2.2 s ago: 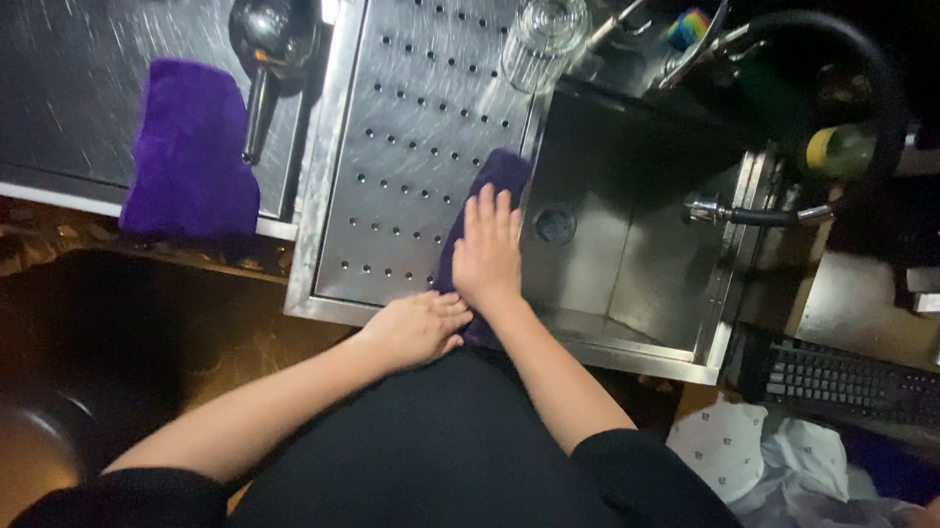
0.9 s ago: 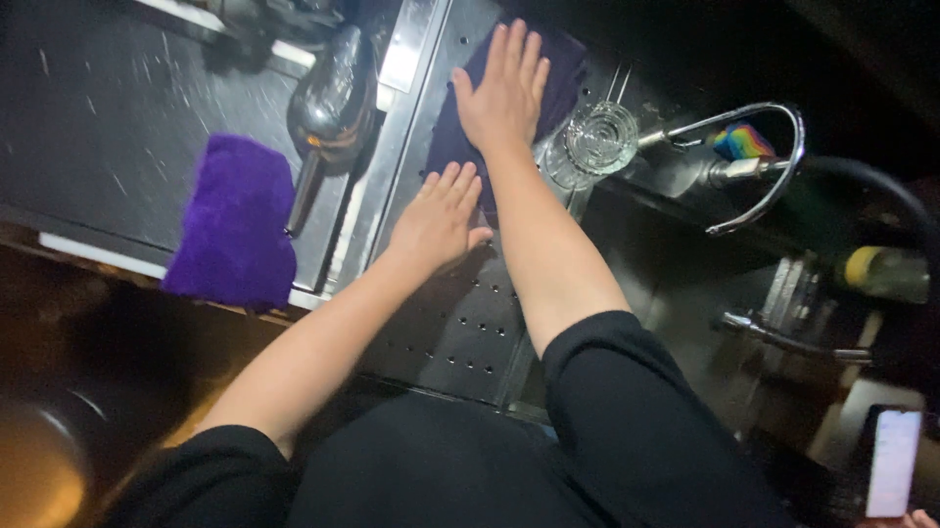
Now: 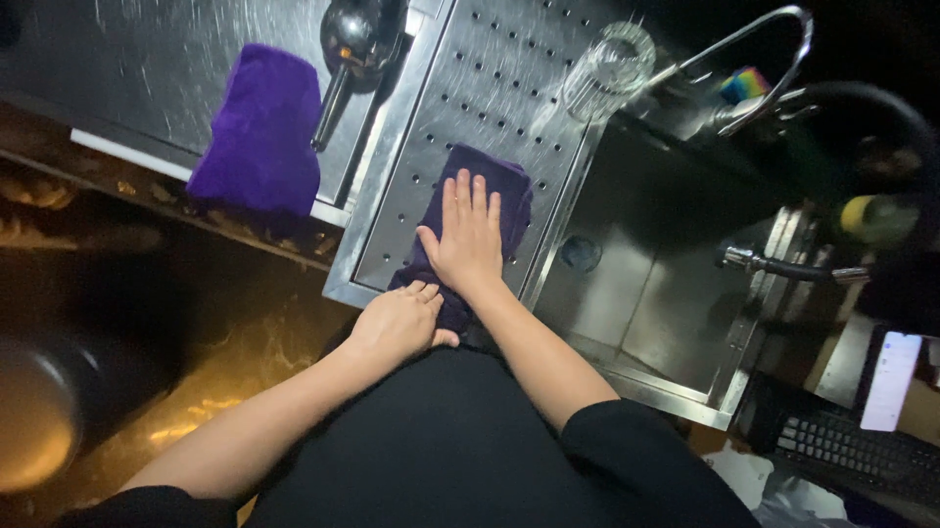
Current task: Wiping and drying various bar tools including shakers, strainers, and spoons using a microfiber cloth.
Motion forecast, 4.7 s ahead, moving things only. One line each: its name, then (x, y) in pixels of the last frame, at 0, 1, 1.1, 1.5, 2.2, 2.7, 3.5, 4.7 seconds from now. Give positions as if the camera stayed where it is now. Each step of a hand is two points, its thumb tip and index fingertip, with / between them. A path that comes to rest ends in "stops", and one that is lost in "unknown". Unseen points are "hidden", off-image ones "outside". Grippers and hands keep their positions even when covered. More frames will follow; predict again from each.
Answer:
dark purple cloth: (470, 242) (445, 237) (441, 247) (433, 241) stops
gray citrus squeezer: hidden hidden hidden hidden hidden outside (195, 12) (295, 136)
left hand: (463, 342)/(440, 300) (382, 245)/(390, 239) (339, 189)/(345, 173) (343, 145)/(318, 99) outside outside (226, 8)/(249, 15) (298, 148)/(331, 189)
right hand: (421, 230)/(449, 181) (465, 250)/(510, 234) (459, 268)/(505, 256) (403, 261)/(437, 222) (384, 213)/(414, 174) (373, 214)/(383, 178) (323, 208)/(334, 170) (521, 108)/(499, 91)

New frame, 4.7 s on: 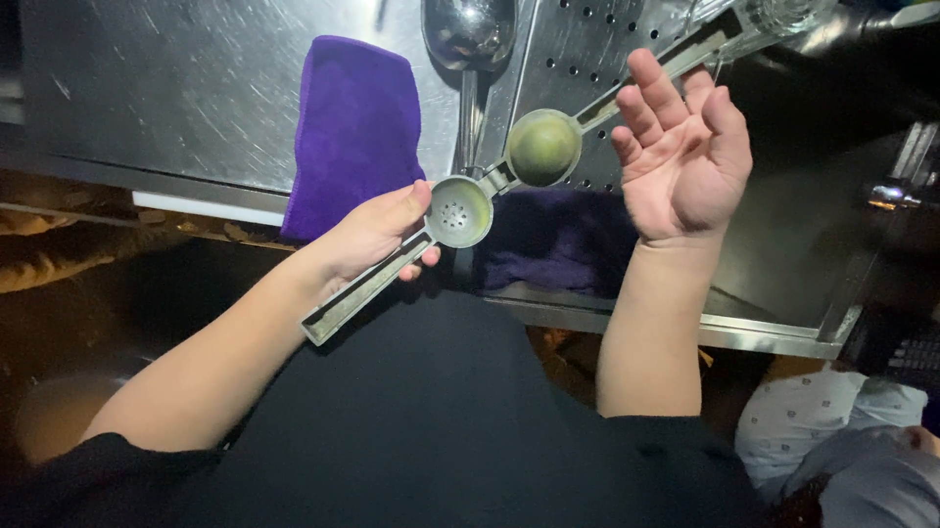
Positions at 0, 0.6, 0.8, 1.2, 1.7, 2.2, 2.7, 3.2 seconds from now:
gray citrus squeezer: (477, 198) (317, 136) (300, 135) (300, 14) (232, 42) stops
black-handled kitchen knife: hidden hidden hidden hidden hidden outside (450, 131) (399, 108)
left hand: (431, 180)/(459, 211) (235, 80)/(326, 78) (311, 111)/(305, 93) (323, 60)/outside outside (301, 158)/(288, 124) (375, 226)/(385, 211) (390, 227)/(374, 212)
right hand: (718, 93)/(681, 69) (357, 288)/(321, 240) (381, 333)/(329, 282) (418, 280)/(406, 216) (438, 257)/(430, 195) (423, 263)/(413, 203) (403, 292)/(406, 226) (412, 294)/(415, 232)

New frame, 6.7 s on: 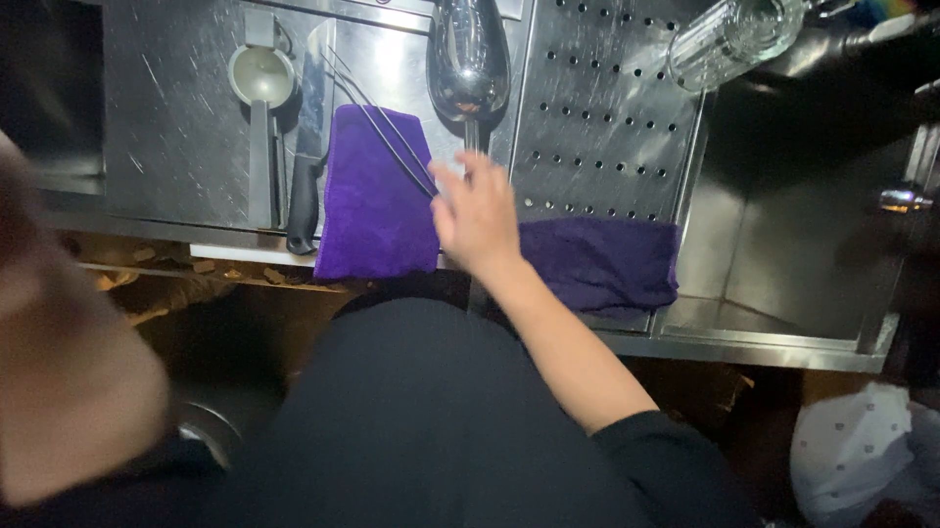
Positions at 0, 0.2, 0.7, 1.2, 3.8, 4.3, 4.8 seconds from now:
metal ice scoop: (467, 76) (466, 80) (556, 93) (586, 108) stops
thin metal tweezers: (389, 139) (389, 139) (389, 139) (384, 137) (451, 144) stops
twisted bar spoon: hidden hidden (436, 132) (404, 128) (412, 154) stops
right hand: (438, 200)/(435, 163) (461, 168)/(457, 132) (524, 172)/(529, 157) (429, 218)/(430, 170) (456, 220)/(453, 192) (445, 217)/(442, 186) (431, 197)/(426, 168)

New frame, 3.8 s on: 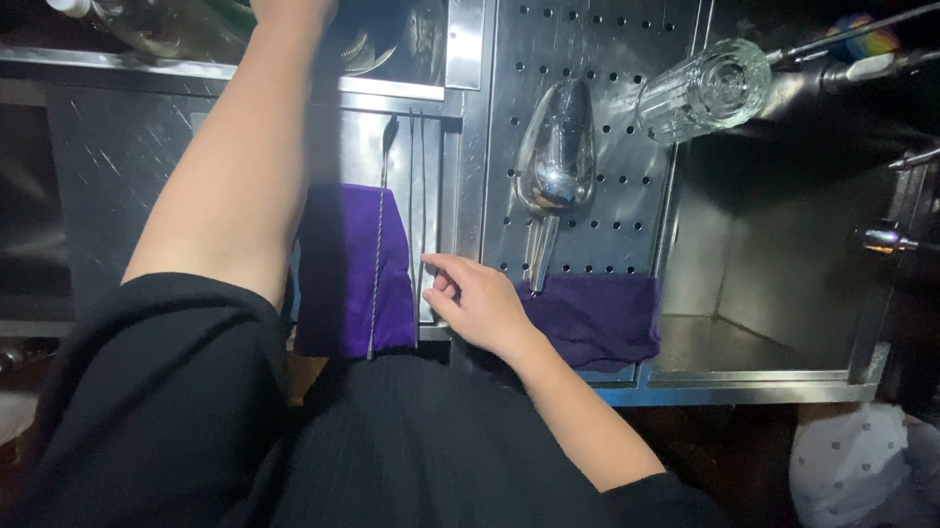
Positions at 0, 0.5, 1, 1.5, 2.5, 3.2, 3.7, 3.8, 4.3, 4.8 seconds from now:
long steel tweezers: hidden hidden hidden (227, 152) (411, 237) (370, 221) (401, 204) (408, 216) (407, 230) (406, 225)
long steel tongs: hidden hidden hidden (239, 148) (427, 238) (409, 227) (439, 244) stops
long steel tongs: hidden hidden hidden (204, 206) (403, 293) (444, 274) (454, 281) (459, 287) (467, 284) (471, 271)
right hand: (430, 292)/(426, 261) (418, 293)/(413, 257) (400, 277)/(395, 243) (408, 264)/(394, 244) (388, 235)/(412, 227) (449, 241)/(478, 202) (455, 238)/(466, 200) (450, 236)/(461, 201) (476, 228)/(504, 186) (483, 233)/(497, 196)

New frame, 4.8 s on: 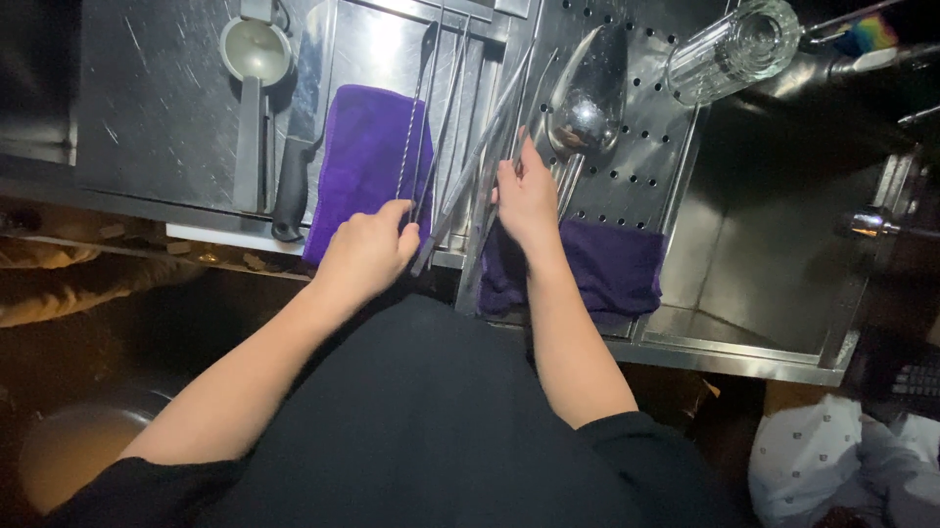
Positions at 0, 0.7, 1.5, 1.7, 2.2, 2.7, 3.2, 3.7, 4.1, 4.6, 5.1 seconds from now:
long steel tweezers: (435, 139) (458, 131) (434, 141) stops
long steel tongs: (499, 183) (496, 163) (501, 131) stops
left hand: (410, 227)/(405, 211) (440, 215)/(426, 205) (436, 162)/(441, 140) (422, 80)/(424, 55) outside outside (478, 110)/(482, 99) outside outside outside outside
right hand: (505, 164)/(522, 133) (478, 177)/(510, 132) (480, 145)/(490, 117) (472, 131)/(480, 98) (468, 124)/(474, 94) (515, 101)/(511, 73) outside (537, 85)/(524, 60) (537, 61)/(525, 37) (609, 27)/(642, 20) (609, 78)/(689, 62)

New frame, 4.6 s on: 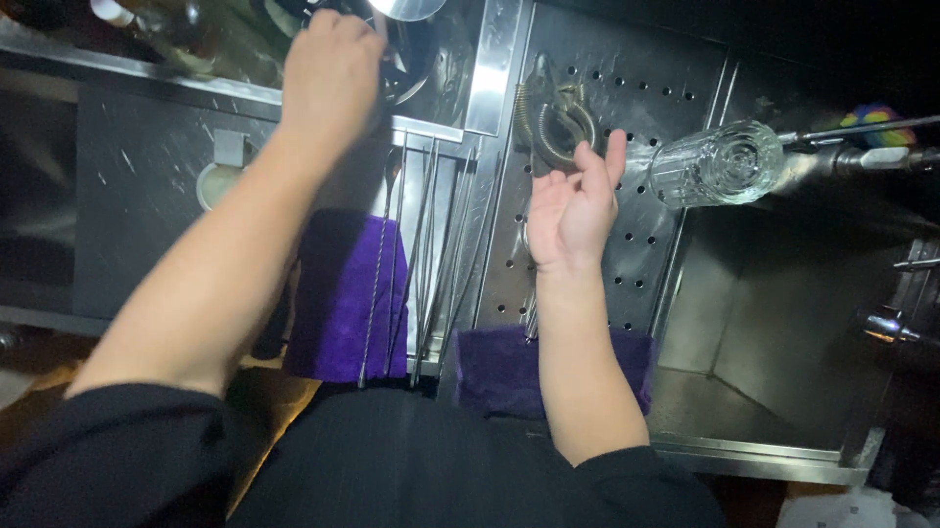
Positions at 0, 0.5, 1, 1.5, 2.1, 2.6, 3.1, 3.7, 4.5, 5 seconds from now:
dark bronze Hawthorne strainer: (566, 132) (586, 132) stops
silver Hawthorne strainer: hidden hidden (356, 45) (490, 187) (551, 151) (563, 141) stops
black-handled scissors: hidden hidden hidden hidden hidden hidden hidden (358, 252) (314, 294) (326, 269)
left hand: (365, 63)/(375, 58) (349, 50)/(352, 39) (353, 102)/(325, 68) (457, 231)/(465, 209) (453, 259)/(464, 251) (340, 155)/(342, 130) (313, 47)/(301, 60) (298, 308)/(324, 284) (297, 251)/(292, 246) (322, 3)/outside
right hand: (579, 151)/(620, 129) (579, 203)/(665, 184) (552, 209)/(613, 172) (513, 211)/(497, 185) (561, 173)/(541, 181) (521, 214)/(535, 174) (477, 237)/(497, 188) (346, 279)/(372, 228) (326, 332)/(317, 278) (383, 283)/(381, 242)

